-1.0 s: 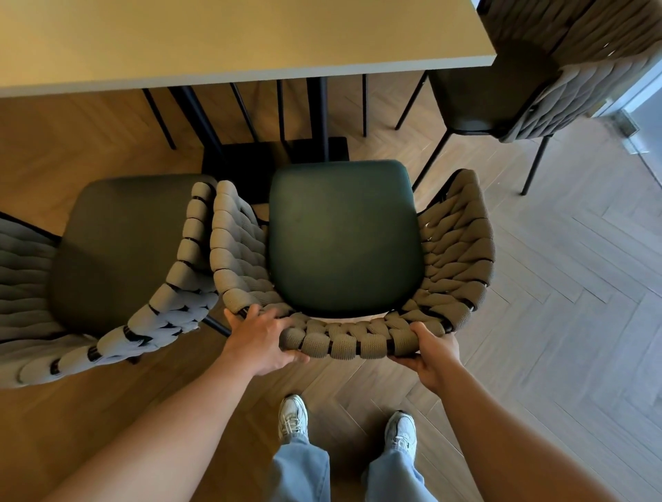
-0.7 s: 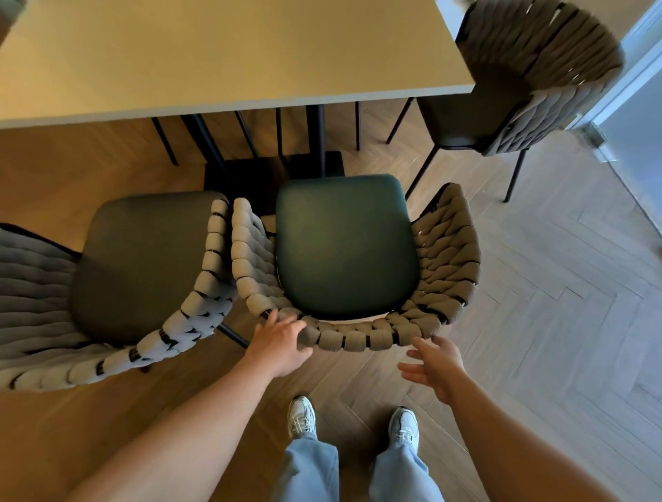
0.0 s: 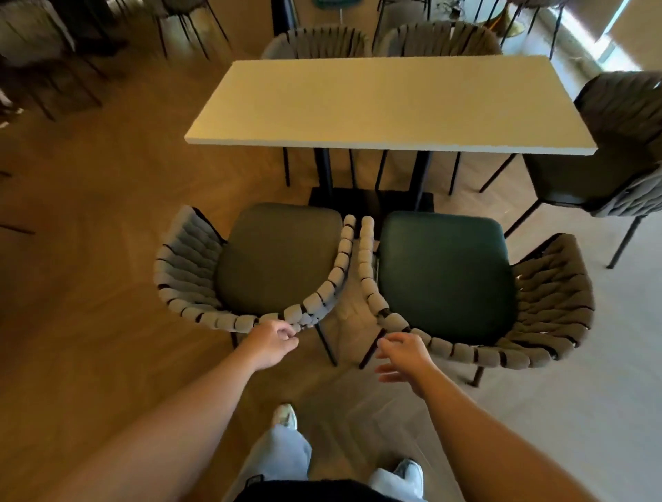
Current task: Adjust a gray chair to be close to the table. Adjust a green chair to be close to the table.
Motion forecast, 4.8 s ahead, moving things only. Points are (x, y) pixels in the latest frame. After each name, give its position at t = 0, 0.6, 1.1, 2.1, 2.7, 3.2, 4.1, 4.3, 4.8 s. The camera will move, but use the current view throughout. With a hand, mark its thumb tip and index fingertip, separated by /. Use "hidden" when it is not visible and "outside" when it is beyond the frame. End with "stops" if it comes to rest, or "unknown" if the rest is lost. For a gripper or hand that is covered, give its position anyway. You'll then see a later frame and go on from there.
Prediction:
green-seat woven chair: (455, 292) (455, 292) (455, 292) (455, 292) (455, 292) (455, 292) (446, 291) (446, 292) (445, 269)
gray woven chair: (272, 269) (272, 269) (267, 273) (277, 246) stops
left hand: (297, 338)/(297, 334) (174, 301)/(173, 309) (187, 302)/(185, 295) (208, 266)/(205, 263) (218, 275)/(220, 277) (282, 300)/(287, 304) (436, 332)/(401, 325) (432, 332)/(411, 324) (429, 299)/(400, 287)
right hand: (380, 341)/(381, 337) (266, 310)/(280, 320) (264, 308)/(278, 320) (278, 271)/(287, 277) (280, 279)/(294, 288) (374, 333)/(379, 341) (519, 343)/(520, 359) (518, 345)/(525, 354) (508, 310)/(514, 314)

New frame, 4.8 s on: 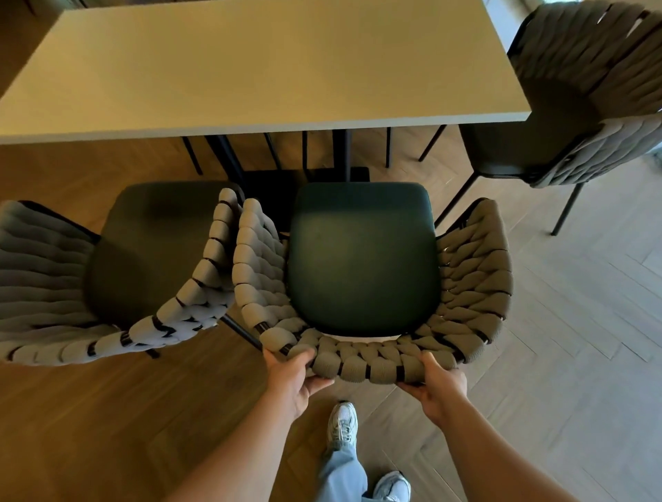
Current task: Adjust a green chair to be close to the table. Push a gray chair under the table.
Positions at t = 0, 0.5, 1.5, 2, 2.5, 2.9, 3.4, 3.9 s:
green-seat woven chair: (364, 277) (366, 272) (323, 245) stops
left hand: (315, 355)/(284, 335) (320, 348)/(289, 329) (467, 356)/(471, 359) outside outside outside outside outside
right hand: (418, 356)/(428, 357) (422, 344)/(431, 346) (617, 425)/(610, 431) outside outside outside outside outside

